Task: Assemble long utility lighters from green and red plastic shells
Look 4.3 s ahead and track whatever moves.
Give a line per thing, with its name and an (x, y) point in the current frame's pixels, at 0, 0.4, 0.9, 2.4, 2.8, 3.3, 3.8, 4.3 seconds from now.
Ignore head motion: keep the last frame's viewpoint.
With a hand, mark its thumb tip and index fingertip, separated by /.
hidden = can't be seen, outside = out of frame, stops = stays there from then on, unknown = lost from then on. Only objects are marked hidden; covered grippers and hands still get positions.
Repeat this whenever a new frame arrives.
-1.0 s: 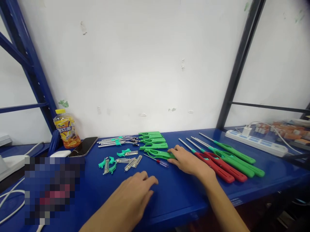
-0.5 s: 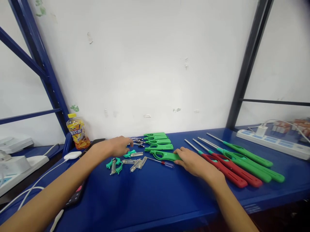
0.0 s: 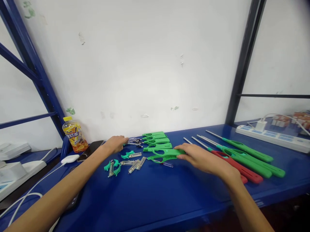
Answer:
green lighter shell, base half: (166, 156) (161, 178) (164, 180) (163, 184) stops
green lighter shell, cover half: (166, 153) (161, 173) (180, 154) (177, 155) stops
metal lighter barrel with teal collar and wires: (127, 143) (126, 136) (134, 186) (139, 186) (138, 186) (138, 187) (137, 186) (134, 187)
left hand: (126, 148)/(127, 143) (125, 139)/(130, 135) (132, 188)/(142, 182) (134, 186)/(141, 191) (132, 184)/(141, 188) (129, 187)/(138, 192) (131, 187)/(140, 188) (131, 190)/(141, 182)
right hand: (178, 156)/(174, 150) (174, 172)/(168, 165) (184, 154)/(180, 152) (171, 188)/(170, 181) (171, 187)/(169, 180) stops

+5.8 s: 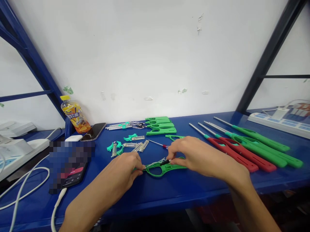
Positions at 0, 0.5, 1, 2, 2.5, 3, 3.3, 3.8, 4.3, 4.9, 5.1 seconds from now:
metal lighter barrel with teal collar and wires: (144, 168) (143, 168) (135, 170) (134, 171) (134, 172) (106, 176) (108, 175) (110, 171) (111, 170) (104, 171) (104, 171)
teal plastic trigger: (120, 151) (120, 151) (120, 151) (129, 157) (133, 157) (157, 171) (160, 170) (162, 169) (162, 169) (159, 169) (159, 169)
left hand: (140, 171)/(144, 176) (140, 171)/(144, 175) (142, 169)/(146, 168) (129, 154)/(126, 157) (129, 155)/(130, 158) (149, 166)/(154, 171) (153, 168)/(157, 171) (148, 164)/(155, 170) (146, 165)/(156, 169) (144, 165)/(150, 164) (145, 166)/(152, 166)
right hand: (171, 162)/(172, 165) (174, 166)/(172, 169) (170, 170)/(173, 172) (171, 171)/(176, 173) (171, 171)/(176, 173) (171, 171)/(175, 172) (172, 172)/(175, 172) (171, 172)/(175, 173) stops

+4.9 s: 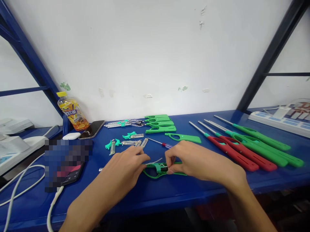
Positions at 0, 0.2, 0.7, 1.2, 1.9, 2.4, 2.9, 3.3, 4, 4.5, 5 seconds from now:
metal lighter barrel with teal collar and wires: (102, 169) (102, 170) (102, 170) (101, 173) (101, 172) (100, 172) (99, 173) (99, 176) (90, 193) (89, 197) (88, 201)
left hand: (143, 163)/(149, 162) (144, 164)/(151, 164) (144, 167)/(153, 166) (144, 164)/(148, 170) (143, 164)/(147, 170) (143, 164)/(146, 170) (147, 171)/(148, 174) (144, 165)/(147, 172) (147, 165)/(149, 171) stops
right hand: (169, 173)/(172, 174) (169, 173)/(172, 173) (168, 174)/(171, 173) (167, 175)/(171, 173) (165, 173)/(169, 173) (166, 174)/(167, 173) (163, 177)/(168, 172) (165, 173)/(166, 175) (161, 167)/(167, 169) (162, 165)/(167, 167) (164, 167)/(168, 169)

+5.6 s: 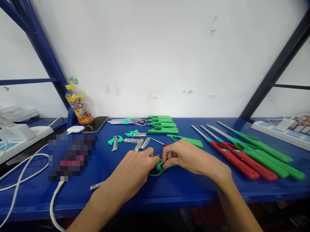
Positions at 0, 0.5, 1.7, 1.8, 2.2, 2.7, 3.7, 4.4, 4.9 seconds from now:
green lighter shell, base half: (163, 168) (163, 168) (166, 169) (166, 169) (168, 171) (169, 173) stops
metal lighter barrel with teal collar and wires: (97, 186) (101, 180) (136, 170) (140, 169) (146, 167) (106, 169) (104, 168) (132, 170) (132, 170)
clear plastic fuel tank: (145, 143) (145, 143) (145, 143) (145, 143) (145, 143) (145, 143) (145, 143) (152, 149) (152, 149)
left hand: (148, 162)/(152, 169) (147, 164)/(153, 172) (136, 171)/(146, 167) (138, 172)/(148, 168) (144, 166)/(152, 167) (152, 167)/(150, 171) (146, 158)/(147, 164) (150, 157)/(151, 162) (147, 155)/(146, 157)
right hand: (164, 165)/(166, 167) (165, 166)/(171, 170) (162, 159)/(162, 161) (163, 161)/(162, 165) (163, 159)/(166, 164) (161, 159)/(165, 164) (163, 145)/(166, 154) (163, 141)/(165, 150) (163, 143)/(164, 150)

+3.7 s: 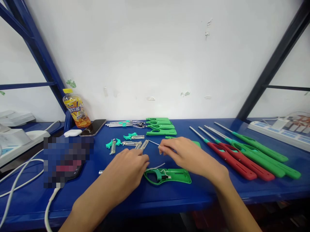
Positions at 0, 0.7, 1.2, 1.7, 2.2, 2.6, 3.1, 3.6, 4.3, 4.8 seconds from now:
metal lighter barrel with teal collar and wires: (101, 172) (130, 175) stops
clear plastic fuel tank: (144, 145) (150, 152) (150, 152) (153, 154) (155, 146) (154, 147) (154, 146) (155, 146) (153, 144) (152, 143)
clear plastic fuel tank: (138, 146) (138, 146) (138, 146) (138, 146) (138, 146) (142, 147) (144, 148) stops
clear plastic fuel tank: (129, 143) (129, 143) (129, 143) (129, 143) (130, 144) (130, 143) (134, 150) (131, 151) stops
left hand: (144, 161)/(146, 167) (148, 160)/(149, 165) (145, 158)/(145, 160) (145, 157)/(151, 163) (121, 145)/(127, 146) (127, 154)/(138, 149) (126, 149)/(133, 146) (140, 141)/(139, 135) (140, 143)/(145, 146) (138, 141)/(145, 142)
right hand: (161, 148)/(164, 157) (161, 144)/(163, 152) (161, 145)/(162, 153) (159, 147)/(158, 151) (159, 146)/(157, 147) (159, 147)/(157, 148) (158, 147)/(157, 148) (159, 147)/(157, 149) (156, 146)/(154, 146) (156, 145)/(153, 147)

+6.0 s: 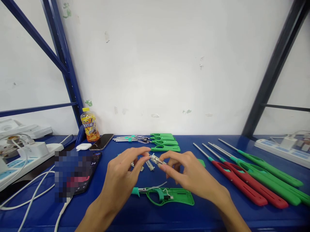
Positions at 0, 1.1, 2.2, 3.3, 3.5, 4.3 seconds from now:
clear plastic fuel tank: (157, 160) (158, 164) (164, 172) (173, 160) (173, 163) (169, 171)
left hand: (146, 155)/(150, 151) (142, 156)/(151, 160) (143, 164)/(150, 178) (160, 177)/(163, 182) stops
right hand: (159, 166)/(158, 167) (158, 173)/(155, 172) (165, 184)/(163, 190) (175, 153)/(174, 161) (175, 155)/(177, 166) (169, 163)/(170, 171)

